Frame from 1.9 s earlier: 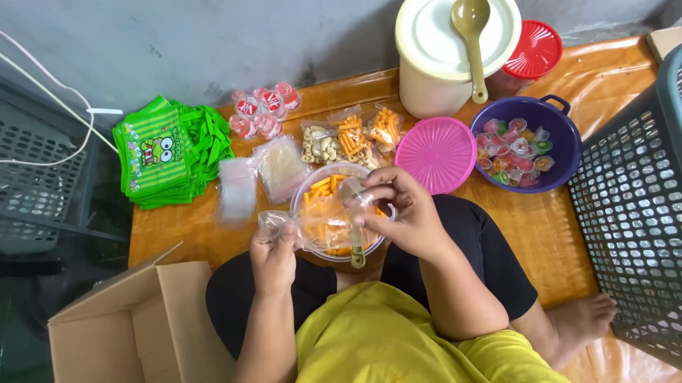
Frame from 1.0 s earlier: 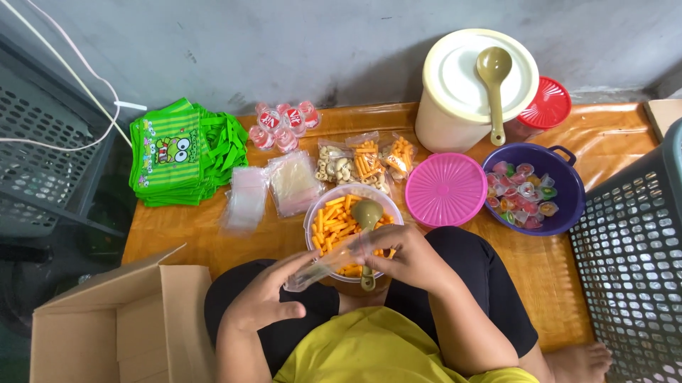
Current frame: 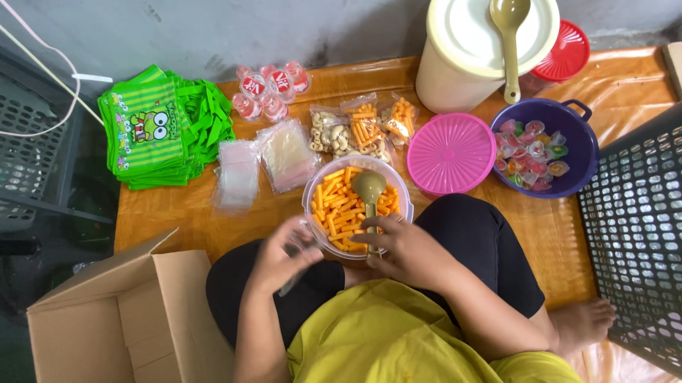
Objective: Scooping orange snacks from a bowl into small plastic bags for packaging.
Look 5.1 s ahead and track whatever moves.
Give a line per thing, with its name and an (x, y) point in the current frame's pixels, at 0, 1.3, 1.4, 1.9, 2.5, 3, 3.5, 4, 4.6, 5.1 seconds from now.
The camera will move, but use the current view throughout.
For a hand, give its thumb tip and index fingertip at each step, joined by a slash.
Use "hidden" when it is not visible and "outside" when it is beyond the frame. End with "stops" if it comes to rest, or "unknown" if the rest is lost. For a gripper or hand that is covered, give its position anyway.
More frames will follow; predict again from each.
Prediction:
small clear plastic bag: (297, 259) (305, 232) (304, 232) (306, 233) (304, 227) (317, 226) (298, 226) (298, 226) (299, 229) (302, 232)
olive green plastic scoop: (371, 211) (399, 186) (393, 193) (371, 209) (371, 207) (389, 202) (371, 214) (359, 223) (375, 213) (390, 204)
left hand: (323, 256)/(308, 221) (318, 227)/(294, 201) (319, 227)/(295, 201) (321, 228)/(296, 203) (318, 222)/(294, 198) (334, 231)/(303, 203) (318, 224)/(282, 201) (315, 224)/(284, 200) (316, 227)/(288, 203) (320, 229)/(292, 206)
right hand: (369, 261)/(354, 239) (396, 176)/(394, 184) (391, 187)/(388, 187) (368, 210)/(365, 203) (371, 199)/(365, 200) (390, 195)/(382, 195) (361, 213)/(356, 210) (354, 226)/(349, 224) (370, 209)/(367, 209) (395, 191)/(388, 198)

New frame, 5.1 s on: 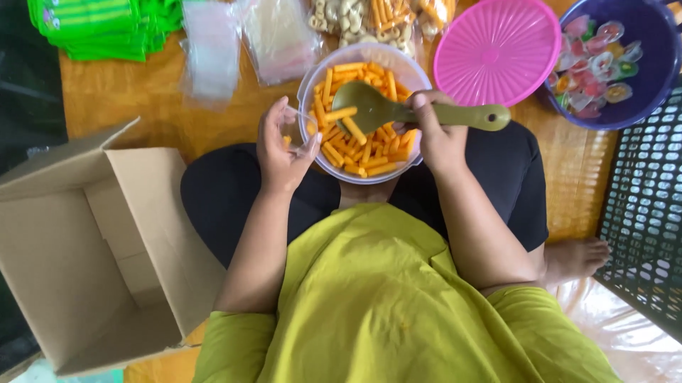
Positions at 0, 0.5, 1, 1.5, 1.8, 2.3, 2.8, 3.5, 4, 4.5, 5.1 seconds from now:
small clear plastic bag: (294, 136) (316, 142) (319, 135) (290, 133) (298, 131) (295, 133) (314, 132) (299, 131) (297, 132) (298, 131) (311, 133)
olive green plastic scoop: (410, 113) (400, 130) (393, 133) (388, 130) (379, 128) (382, 129) (421, 117) (398, 130) (373, 135) (414, 114) (396, 119)
left hand: (317, 135)/(283, 101) (331, 143)/(303, 104) (337, 141)/(305, 102) (314, 131)/(278, 98) (327, 135)/(283, 92) (316, 133)/(284, 101) (341, 144)/(300, 103) (332, 143)/(288, 99) (322, 136)/(284, 97) (327, 141)/(289, 102) (335, 141)/(300, 102)
right hand: (421, 96)/(409, 104) (401, 118)/(387, 126) (400, 146)/(389, 137) (374, 134)/(373, 131) (366, 126)/(367, 124) (373, 122)/(373, 119) (424, 101)/(414, 110) (389, 133)/(385, 129) (365, 127)/(365, 125) (412, 104)/(407, 107) (395, 105)/(390, 110)

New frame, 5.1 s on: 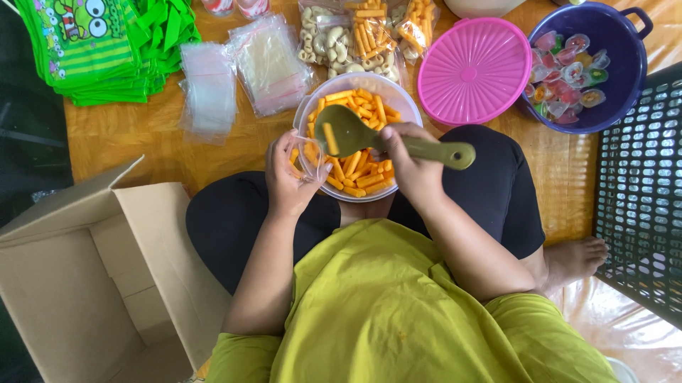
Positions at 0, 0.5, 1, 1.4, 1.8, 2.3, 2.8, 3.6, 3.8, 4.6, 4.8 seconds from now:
small clear plastic bag: (307, 160) (312, 160) (298, 157) (289, 159) (287, 161) (303, 162) (293, 162) (285, 157) (283, 159) (291, 158) (292, 156)
olive green plastic scoop: (386, 141) (390, 146) (389, 156) (368, 163) (372, 159) (404, 139) (374, 161) (371, 153) (407, 130) (391, 148) (393, 132)
left hand: (331, 166)/(295, 133) (336, 167)/(299, 135) (326, 166)/(284, 132) (320, 161)/(278, 130) (316, 164)/(274, 134) (327, 169)/(288, 133) (324, 167)/(284, 134) (310, 158)/(270, 128) (306, 159)/(267, 130) (314, 160)/(281, 127) (315, 159)/(283, 127)
right hand: (383, 128)/(379, 133) (386, 138)/(378, 143) (376, 154)/(374, 149) (360, 156)/(359, 157) (365, 150)/(364, 150) (405, 126)/(397, 134) (365, 164)/(361, 158) (363, 150)/(362, 148) (399, 124)/(395, 123) (379, 160)/(375, 155) (381, 144)/(377, 134)

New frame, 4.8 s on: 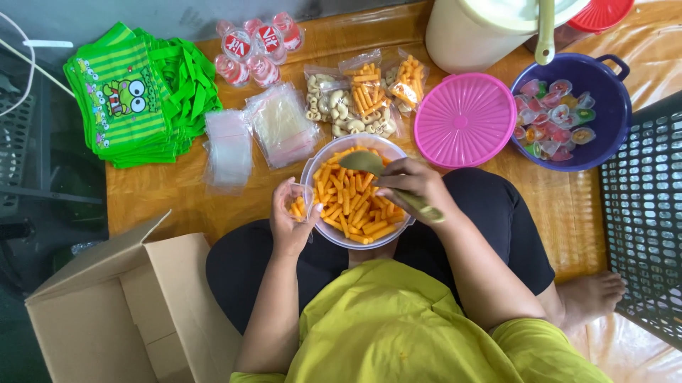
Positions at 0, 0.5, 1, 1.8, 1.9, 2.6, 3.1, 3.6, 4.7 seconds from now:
olive green plastic scoop: (388, 182) (373, 169) (415, 160) (386, 183) (396, 183) (384, 177) (363, 188) (360, 190) (371, 189)
left hand: (321, 207)/(291, 180) (322, 207)/(296, 179) (321, 207)/(293, 179) (327, 209)/(297, 182) (326, 207)/(295, 179) (320, 207)/(285, 180) (302, 196)/(271, 179) (308, 196)/(276, 176) (309, 200)/(275, 179)
right hand: (377, 193)/(373, 184) (361, 174)/(360, 171) (421, 137)/(411, 150) (376, 179)/(373, 179) (388, 169)/(386, 178) (386, 157)/(379, 171) (353, 177)/(359, 182) (348, 184)/(356, 190) (383, 166)/(368, 184)

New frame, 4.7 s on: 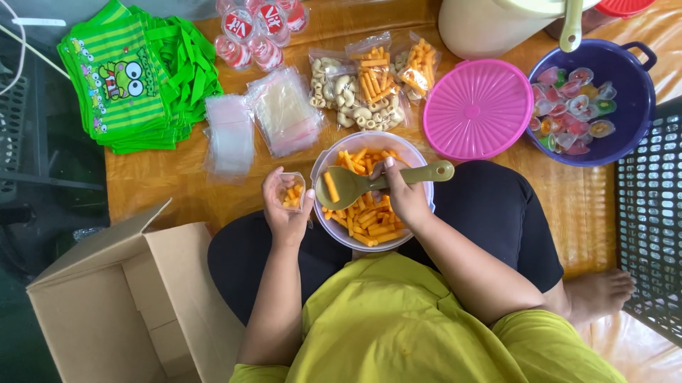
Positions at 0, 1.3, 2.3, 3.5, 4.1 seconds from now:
small clear plastic bag: (292, 194) (297, 195) (309, 199) (298, 197) (306, 198)
olive green plastic scoop: (378, 182) (367, 215) (353, 221) (402, 175) (427, 168)
left hand: (313, 192)/(279, 169) (323, 198)/(284, 171) (339, 207)/(296, 178) (325, 198)/(285, 173) (329, 204)/(293, 174)
right hand: (392, 159)/(375, 177) (358, 208)/(358, 216) (338, 227)/(337, 219) (412, 150)/(394, 169) (447, 139)/(422, 160)

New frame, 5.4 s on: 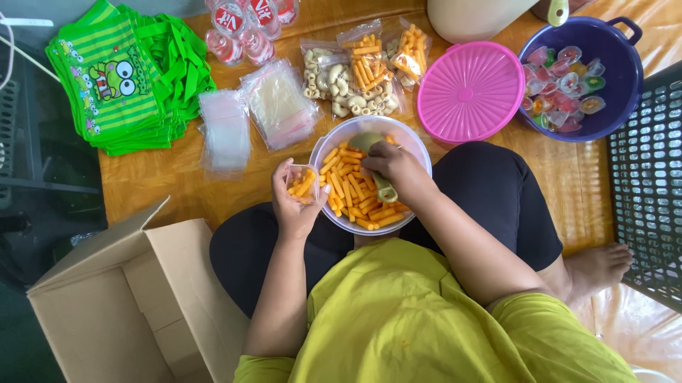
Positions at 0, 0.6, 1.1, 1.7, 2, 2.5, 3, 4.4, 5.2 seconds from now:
small clear plastic bag: (302, 184) (300, 185) (305, 186) (301, 185) (301, 186) (300, 187) (311, 189) (296, 189) (279, 184)
olive green plastic scoop: (375, 165) (388, 154) (398, 152) (402, 180) (389, 192) (403, 181) (413, 169) (405, 175) (404, 194)
left hand: (328, 189)/(289, 160) (323, 188)/(285, 160) (331, 193)/(293, 164) (330, 190)/(289, 163) (329, 190)/(288, 163) (327, 190)/(287, 164) (337, 194)/(298, 165) (310, 185)/(293, 175) (299, 181)/(263, 168)
right hand: (365, 171)/(365, 167) (380, 143)/(380, 151) (401, 135)/(390, 149) (388, 166)/(394, 180) (381, 176)/(379, 191) (401, 161)/(393, 177) (423, 147)/(406, 165) (393, 172)/(387, 171) (391, 188)/(390, 192)

